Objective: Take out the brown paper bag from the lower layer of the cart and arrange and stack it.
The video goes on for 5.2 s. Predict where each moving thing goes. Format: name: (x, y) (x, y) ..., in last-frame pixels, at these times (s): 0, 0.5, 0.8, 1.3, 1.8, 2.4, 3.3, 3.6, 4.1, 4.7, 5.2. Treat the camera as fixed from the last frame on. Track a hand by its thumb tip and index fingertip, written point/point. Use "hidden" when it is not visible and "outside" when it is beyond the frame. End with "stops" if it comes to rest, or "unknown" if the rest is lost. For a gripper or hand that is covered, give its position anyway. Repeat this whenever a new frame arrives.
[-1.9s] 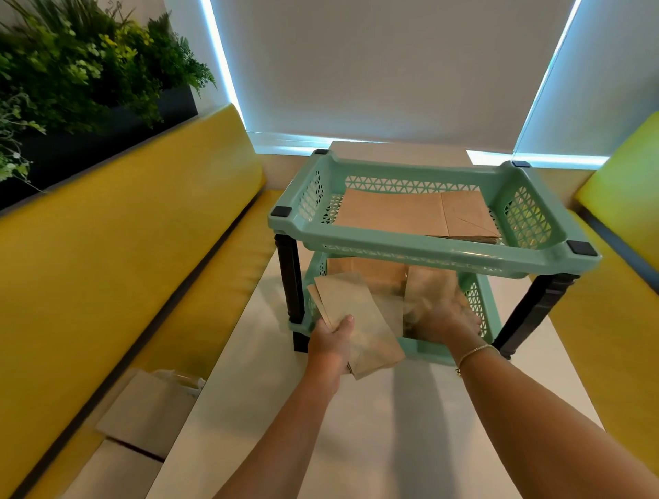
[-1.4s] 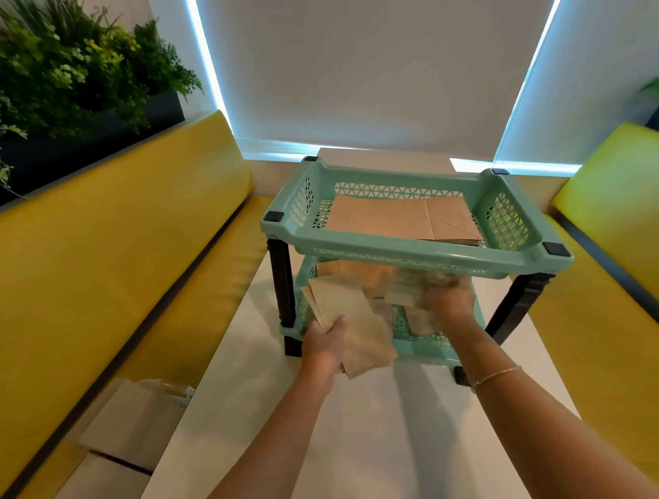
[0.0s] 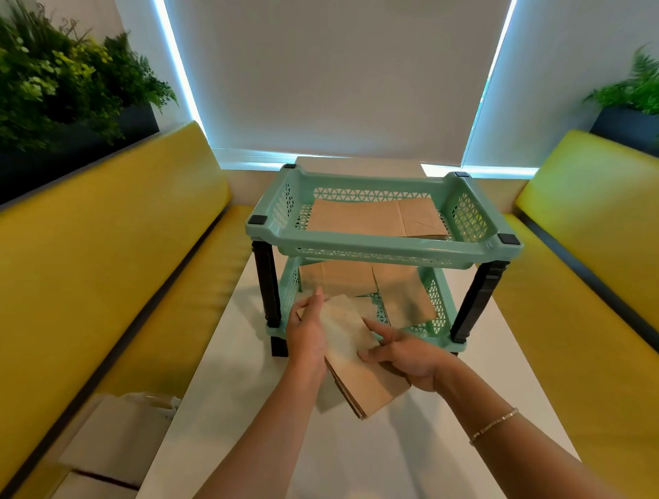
stack of brown paper bags: (355, 355) (343, 315) (337, 311) (337, 310) (352, 315) (362, 317) (404, 303) (399, 308) (396, 307) (381, 298) (390, 301)
brown paper bag: (404, 294) (392, 288) (394, 288) (384, 283) hidden hidden hidden hidden hidden hidden hidden
left hand: (321, 287)/(322, 297) (338, 314)/(332, 305) (329, 309)/(323, 298) (329, 307)/(323, 297) (337, 293)/(332, 296) (340, 276)/(325, 270) (337, 290)/(336, 276) (335, 327)/(337, 305) (336, 301)/(331, 287) unknown
right hand: (357, 356)/(351, 321) (395, 291)/(402, 277) (386, 285)/(401, 286) (410, 272)/(409, 272) (367, 300)/(365, 300) (380, 320)/(378, 302) (417, 284)/(413, 282) (410, 302)/(422, 294) (409, 307)/(426, 279) (379, 281)/(378, 279) (408, 289)/(408, 281)

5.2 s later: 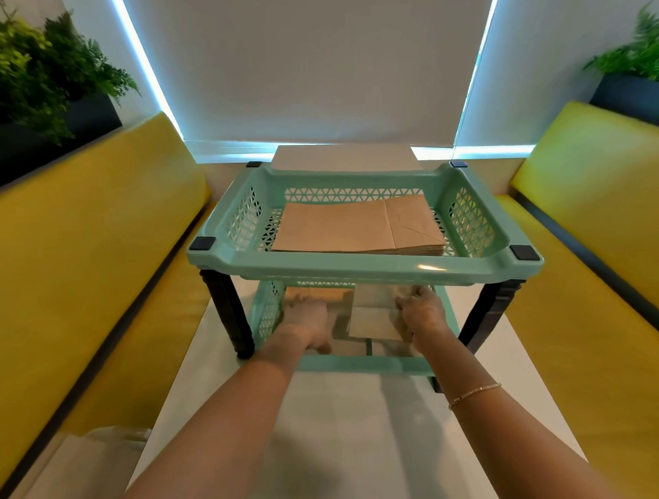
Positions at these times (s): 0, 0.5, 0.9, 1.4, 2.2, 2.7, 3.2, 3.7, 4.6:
stack of brown paper bags: (381, 314) (374, 312) (362, 321) (358, 324) (361, 326) (369, 323) (391, 320) (392, 319) (379, 319)
small pile of brown paper bags: (317, 295) (317, 295) (317, 295) (317, 295) (317, 295) (317, 295) (322, 305) (327, 302) (316, 314)
left hand: (334, 340)/(323, 302) (300, 272)/(288, 259) (342, 297)/(336, 293) (339, 299)/(332, 300) (339, 303)/(336, 305) (344, 305)/(345, 302) (337, 326)/(326, 301) (313, 307)/(319, 302) (322, 320)/(301, 312)
right hand: (401, 299)/(401, 289) (395, 289)/(400, 283) (383, 293)/(377, 301) (385, 296)/(384, 294) (380, 294)/(384, 296) (370, 312)/(376, 301) (398, 303)/(405, 289) (397, 300)/(409, 288) (390, 300)/(401, 287)

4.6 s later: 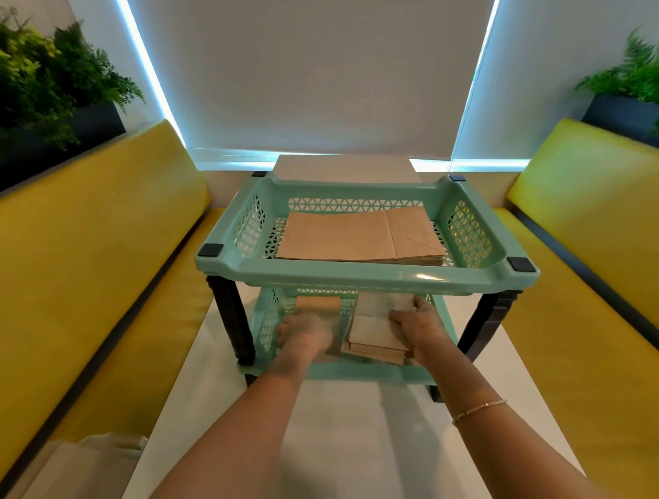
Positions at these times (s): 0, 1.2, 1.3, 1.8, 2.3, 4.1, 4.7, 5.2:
stack of brown paper bags: (379, 327) (399, 327) (399, 327) (399, 327) (399, 327) (378, 321) (379, 335) (379, 335)
small pile of brown paper bags: (318, 321) (331, 305) (327, 306) (325, 315) (315, 325) stops
left hand: (322, 327)/(301, 319) (329, 316)/(320, 297) (326, 319)/(317, 304) (299, 318)/(298, 317) (291, 332)/(286, 330) (354, 343)/(350, 340) (269, 377)/(268, 352) outside
right hand: (390, 309)/(400, 297) (354, 319)/(349, 299) (350, 323)/(345, 306) (352, 321)/(344, 315) (341, 335)/(339, 337) (390, 339)/(389, 341) (306, 340)/(327, 336) outside/(69, 486)

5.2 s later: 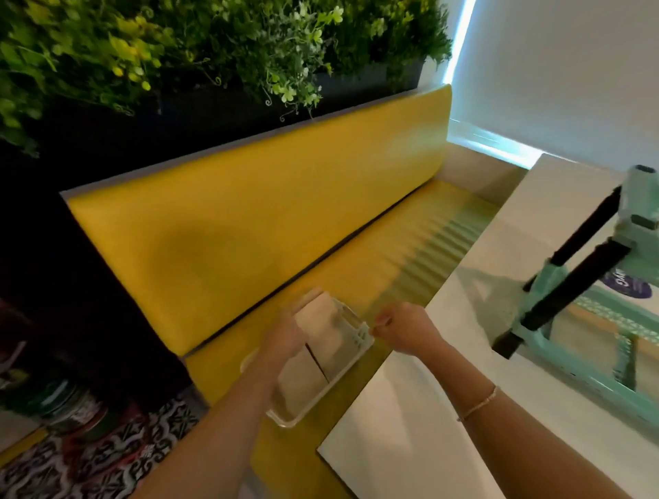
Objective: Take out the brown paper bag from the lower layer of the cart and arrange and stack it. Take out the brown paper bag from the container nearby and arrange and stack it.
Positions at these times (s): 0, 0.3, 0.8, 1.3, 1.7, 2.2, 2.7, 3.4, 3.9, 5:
thick stack of brown paper bags: (299, 378) (299, 378) (294, 372) (293, 366) (292, 307) (526, 374) (609, 466) (599, 452) (578, 450) (628, 463)
thin bundle of brown paper bags: hidden hidden hidden hidden hidden hidden hidden hidden (641, 458) outside
left hand: (305, 330)/(299, 318) (290, 371)/(266, 375) (296, 364)/(251, 379) (290, 357)/(272, 358) (285, 290)/(260, 289) (521, 353)/(494, 348) (588, 457)/(545, 414) (571, 443)/(521, 404) (570, 442)/(524, 400) outside
right hand: (373, 326)/(377, 322) (321, 332)/(322, 325) (319, 331)/(320, 323) (328, 336)/(325, 330) (332, 327)/(360, 300) (567, 398)/(553, 394) outside outside outside outside

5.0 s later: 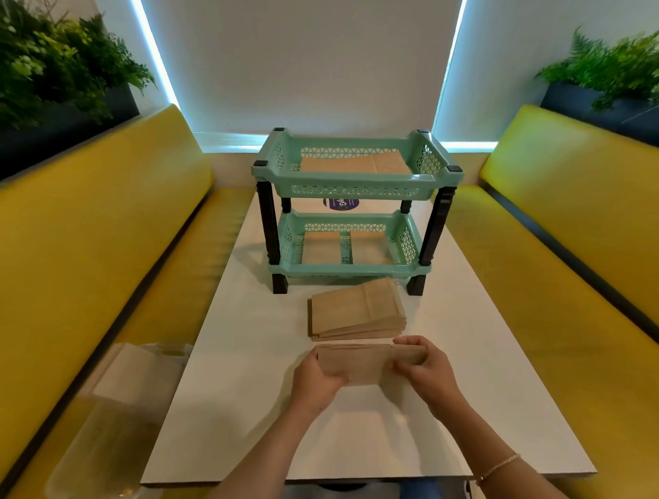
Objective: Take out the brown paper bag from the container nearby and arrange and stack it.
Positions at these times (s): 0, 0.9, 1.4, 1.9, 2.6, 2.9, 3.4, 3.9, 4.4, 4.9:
thin bundle of brown paper bags: (369, 364) (384, 338) (369, 358) (363, 332) (329, 236) (325, 240) (323, 243) stops
left hand: (355, 373)/(340, 348) (352, 345)/(364, 330) (349, 357)/(339, 335) (338, 328)/(343, 315) (318, 240)/(313, 244) (313, 247)/(306, 250) (308, 256)/(304, 259) (350, 279)/(344, 273) (357, 320)/(340, 306) (356, 321)/(339, 301)
right hand: (393, 367)/(392, 346) (395, 341)/(399, 325) (390, 368)/(389, 348) (387, 337)/(388, 324) (340, 245)/(340, 233) (334, 248)/(344, 229) (330, 254)/(340, 244) (368, 262)/(372, 251) (382, 299)/(386, 300) (380, 304)/(387, 292)

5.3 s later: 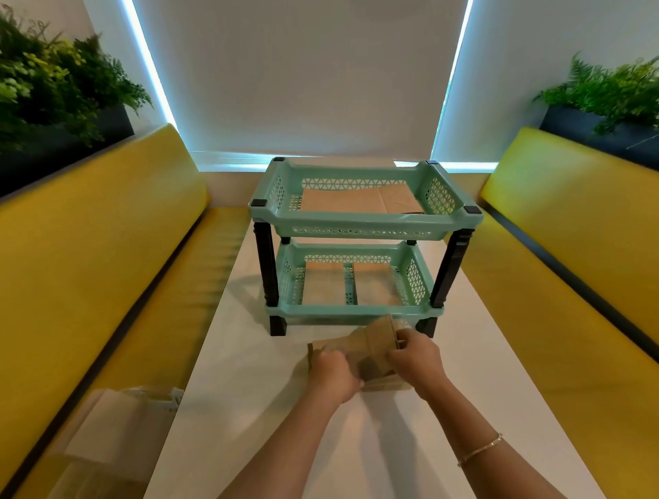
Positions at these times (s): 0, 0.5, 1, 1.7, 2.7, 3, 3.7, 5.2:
thin bundle of brown paper bags: (368, 347) (371, 414) (373, 436) (396, 422) (385, 430) (374, 354) (378, 272) (378, 284)
left hand: (367, 372)/(341, 342) (355, 402)/(333, 370) (350, 439)/(335, 403) (363, 437)/(368, 409) (348, 417)/(363, 401) (346, 373)/(345, 357) (361, 283)/(360, 285) (350, 371)/(338, 361)
right hand: (391, 354)/(387, 341) (408, 413)/(404, 397) (410, 427)/(407, 410) (401, 424)/(406, 407) (413, 430)/(410, 411) (388, 358)/(388, 341) (391, 282)/(396, 266) (398, 358)/(401, 333)

